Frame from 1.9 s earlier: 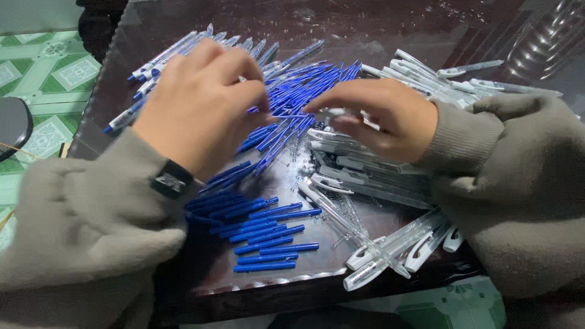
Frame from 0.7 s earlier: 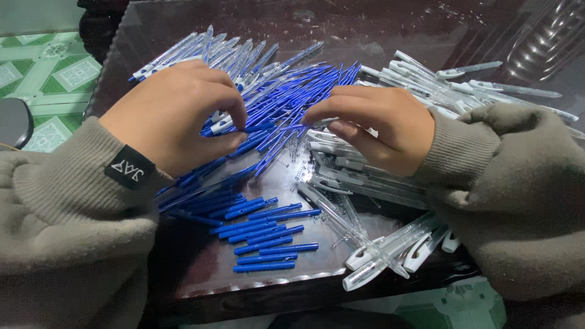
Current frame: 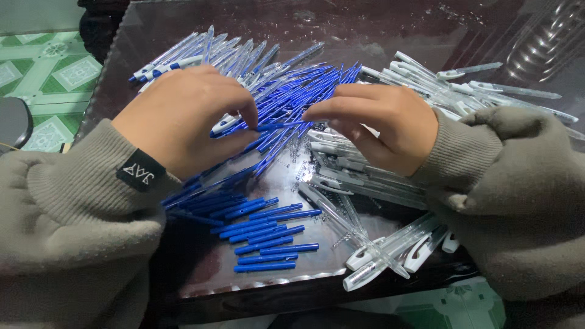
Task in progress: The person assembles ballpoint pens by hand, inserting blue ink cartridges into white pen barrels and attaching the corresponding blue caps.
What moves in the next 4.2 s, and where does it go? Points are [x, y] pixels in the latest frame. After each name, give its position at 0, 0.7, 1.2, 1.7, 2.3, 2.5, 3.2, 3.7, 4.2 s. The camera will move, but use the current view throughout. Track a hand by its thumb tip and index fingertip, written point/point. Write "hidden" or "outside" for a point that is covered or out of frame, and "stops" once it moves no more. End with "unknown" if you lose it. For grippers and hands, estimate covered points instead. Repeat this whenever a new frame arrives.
clear pen barrel with white clip: [331, 121] [334, 117] [331, 120] [190, 20] [163, 58] [160, 58] [161, 54] hidden hidden
clear pen barrel with white clip: hidden hidden hidden hidden [412, 64] [411, 64] [409, 34] [355, 91] [328, 107]
blue tubular pen cap: [265, 127] [288, 122] [298, 122] hidden hidden hidden hidden hidden hidden
left hand: [255, 137]/[250, 131] [289, 134]/[293, 118] [292, 124]/[271, 126] [142, 38]/[127, 28] [141, 87]/[128, 87] [138, 82]/[123, 83] [279, 171]/[285, 162] [302, 126]/[298, 122] [299, 115]/[295, 114]
right hand: [337, 116]/[306, 117] [336, 117]/[319, 97] [327, 129]/[310, 100] [390, 61]/[397, 24] [402, 79]/[424, 76] [407, 79]/[427, 79] [415, 38]/[412, 37] [354, 88]/[341, 86] [333, 107]/[321, 101]

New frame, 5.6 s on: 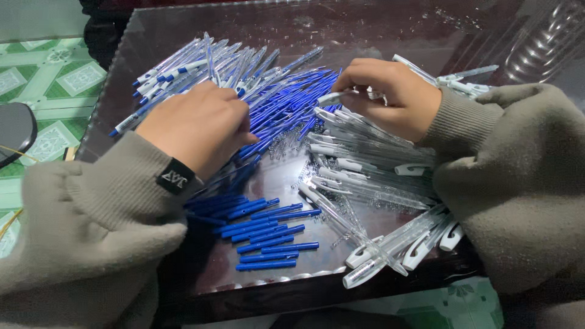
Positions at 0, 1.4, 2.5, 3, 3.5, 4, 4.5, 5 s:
clear pen barrel with white clip: [352, 96] [331, 132] [330, 135] [332, 117] [335, 114] [339, 111] [334, 118] [330, 127]
thin blue ink cartridge: hidden [295, 137] [297, 141] [297, 119] hidden hidden hidden hidden
blue tubular pen cap: hidden [250, 201] [262, 185] [265, 129] [282, 126] [281, 121] [294, 122] hidden
left hand: [255, 138]/[232, 134] [250, 200]/[251, 195] [268, 195]/[259, 188] [265, 139]/[260, 126] [276, 134]/[272, 125] [284, 135]/[306, 112] [303, 125]/[267, 130] [274, 99]/[266, 140]
right hand: [341, 97]/[338, 101] [329, 131]/[303, 132] [326, 136]/[301, 136] [335, 116]/[308, 112] [334, 115]/[306, 112] [333, 115]/[321, 91] [325, 126]/[317, 104] [324, 136]/[312, 115]

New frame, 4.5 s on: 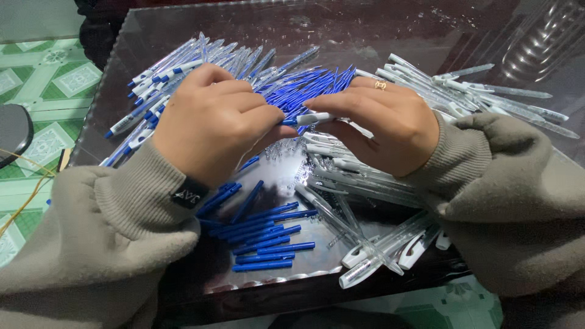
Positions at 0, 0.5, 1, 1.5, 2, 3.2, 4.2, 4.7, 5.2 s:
clear pen barrel with white clip: [327, 117] [323, 126] [307, 129] [223, 16] [163, 65] [168, 61] hidden hidden hidden
clear pen barrel with white clip: hidden hidden hidden hidden [410, 73] [382, 56] [328, 119] [327, 114] [326, 100]
left hand: [298, 124]/[263, 130] [268, 99]/[261, 139] [305, 139]/[275, 136] [175, 33]/[160, 46] [147, 87]/[122, 90] [271, 146]/[266, 135] [280, 124]/[271, 120] [293, 126]/[283, 120] [291, 97]/[288, 80]
right hand: [320, 125]/[311, 103] [319, 135]/[307, 114] [318, 134]/[306, 116] [353, 67]/[355, 17] [401, 89]/[412, 77] [386, 63]/[386, 58] [330, 127]/[327, 117] [328, 126]/[322, 112] [325, 114]/[319, 108]

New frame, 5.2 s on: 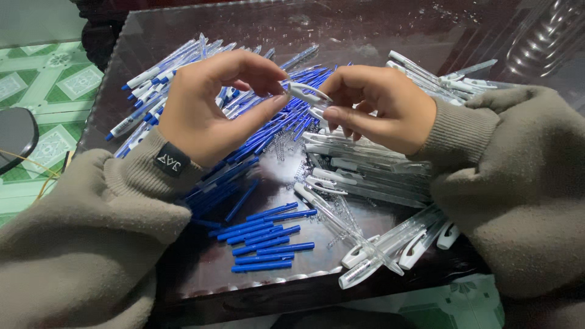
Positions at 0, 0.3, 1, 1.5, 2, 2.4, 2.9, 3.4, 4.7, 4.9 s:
clear pen barrel with white clip: [324, 101] [328, 94] [333, 99] [340, 93] [360, 81] [362, 81] [360, 84] [336, 113] hidden hidden
thin blue ink cartridge: hidden hidden hidden [299, 118] [274, 82] [281, 78] [284, 82] [303, 114] [288, 137] [287, 137]
left hand: [289, 99]/[285, 81] [287, 133]/[287, 121] [283, 117]/[272, 118] [298, 131]/[282, 125] [240, 79]/[229, 82] [234, 68]/[226, 74] [241, 74]/[235, 77] [294, 114]/[281, 114] [264, 153]/[259, 150] [264, 149]/[262, 142]
right hand: [324, 115]/[318, 109] [326, 107]/[322, 102] [327, 112]/[326, 106] [336, 106]/[336, 97] [356, 92]/[355, 84] [358, 91]/[356, 86] [356, 96]/[353, 89] [321, 126]/[296, 112] [326, 133]/[289, 130] [338, 127]/[293, 129]

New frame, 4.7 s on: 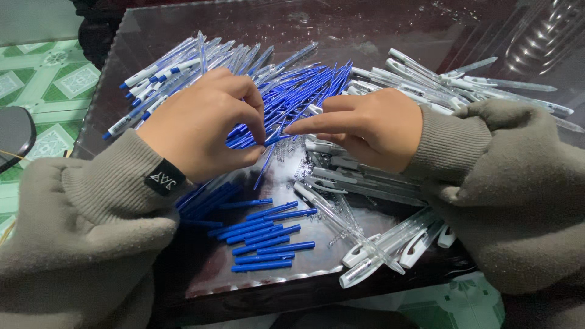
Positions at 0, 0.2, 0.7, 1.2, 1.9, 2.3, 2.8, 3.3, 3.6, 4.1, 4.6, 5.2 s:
clear pen barrel with white clip: hidden hidden hidden [312, 118] [317, 110] [315, 114] [309, 125] [113, 23] [144, 67] [148, 66] hidden hidden
clear pen barrel with white clip: hidden hidden hidden hidden hidden hidden hidden hidden [407, 60] [409, 60] [397, 55] [352, 105]
blue tubular pen cap: [271, 142] [272, 138] [265, 114] [285, 121] [295, 113] [291, 115] hidden hidden hidden hidden hidden hidden
left hand: [264, 151]/[259, 148] [264, 147]/[262, 140] [274, 124]/[260, 109] [286, 132]/[276, 123] [289, 120]/[259, 129] [284, 123]/[265, 121] [251, 112]/[255, 142] [75, 42]/[72, 47] [114, 86]/[94, 88] [131, 74]/[115, 72] [262, 159]/[262, 140] [274, 148]/[264, 146]
right hand: [326, 131]/[289, 128] [339, 125]/[293, 127] [339, 109]/[298, 107] [324, 119]/[294, 97] [324, 118]/[306, 91] [321, 122]/[303, 94] [319, 133]/[297, 108] [391, 81]/[400, 55] [393, 90]/[396, 78] [395, 89]/[411, 81] [379, 63]/[374, 70] [338, 111]/[316, 101]

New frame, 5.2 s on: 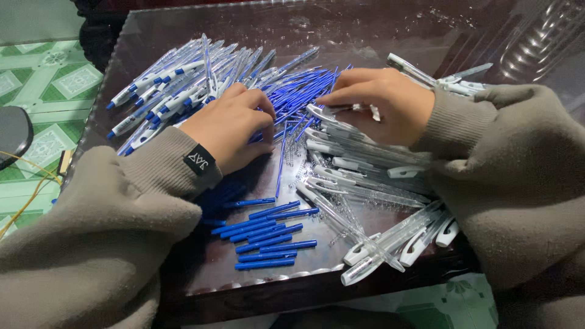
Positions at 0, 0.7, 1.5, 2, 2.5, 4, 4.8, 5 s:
clear pen barrel with white clip: [352, 108] [345, 115] [340, 101] [339, 112] [339, 114] [354, 96] [349, 99] [346, 108]
left hand: [274, 149]/[265, 147] [242, 101]/[256, 115] [304, 102]/[285, 105] [293, 141]/[277, 153] [303, 139]/[290, 131] [258, 89]/[235, 101] [261, 88]/[243, 98] [278, 100]/[255, 111]
right hand: [338, 113]/[317, 103] [326, 123]/[305, 110] [324, 104]/[309, 95] [322, 120]/[313, 109] [324, 123]/[314, 111] [339, 103]/[331, 92] [337, 109]/[325, 96] [332, 116]/[319, 103]

